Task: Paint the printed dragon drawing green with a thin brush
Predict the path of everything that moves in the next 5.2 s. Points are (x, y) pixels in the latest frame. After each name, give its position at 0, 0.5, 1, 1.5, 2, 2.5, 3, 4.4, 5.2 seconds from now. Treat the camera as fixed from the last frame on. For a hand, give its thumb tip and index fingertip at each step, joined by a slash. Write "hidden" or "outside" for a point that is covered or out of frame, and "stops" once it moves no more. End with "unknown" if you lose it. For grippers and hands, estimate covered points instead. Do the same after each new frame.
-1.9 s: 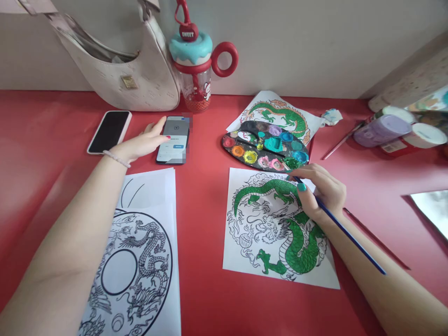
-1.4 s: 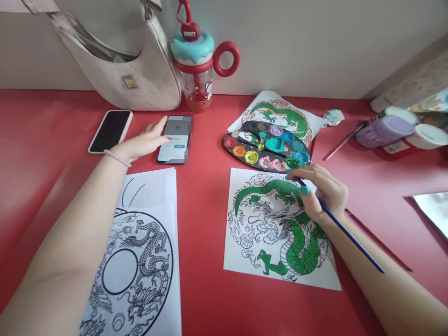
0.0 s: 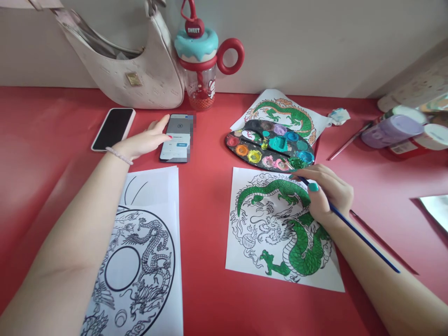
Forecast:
dark smartphone with lit screen: hidden (177, 138) (177, 138) (177, 138) (177, 138) (185, 150) (188, 155) stops

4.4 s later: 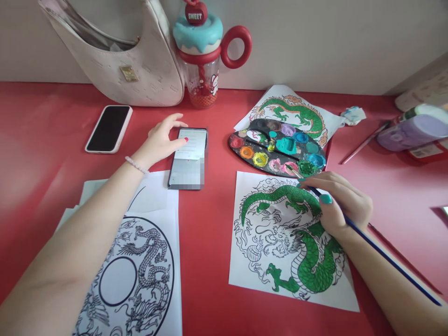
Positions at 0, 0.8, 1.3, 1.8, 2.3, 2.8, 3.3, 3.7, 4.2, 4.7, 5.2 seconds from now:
left hand: (185, 140)/(185, 116) (193, 152)/(191, 116) (196, 156)/(193, 117) (193, 154)/(189, 116) (189, 152)/(188, 116) (187, 150)/(189, 115) (184, 147)/(188, 114) (184, 146)/(187, 114) unknown

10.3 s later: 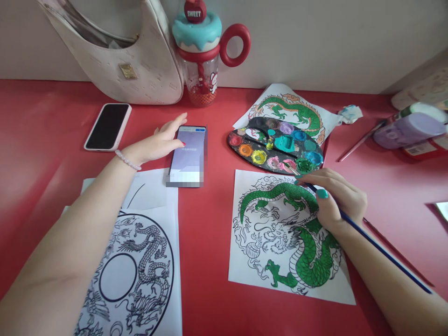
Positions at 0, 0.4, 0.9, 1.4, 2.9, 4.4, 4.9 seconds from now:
thin blue paintbrush: (365, 235) (365, 235) (363, 233) (369, 238) (384, 261) (357, 248) (355, 247)
left hand: (182, 144)/(187, 114) (183, 143)/(187, 113) (185, 141)/(185, 113) (263, 211)/(288, 200) (241, 206)/(251, 183) (241, 209)/(251, 188) (240, 209)/(251, 189)
right hand: (317, 187)/(297, 185) (318, 187)/(297, 184) (317, 187)/(297, 184) (321, 188)/(299, 183) (312, 215)/(309, 234) (292, 216)/(309, 236) (292, 217)/(309, 237)

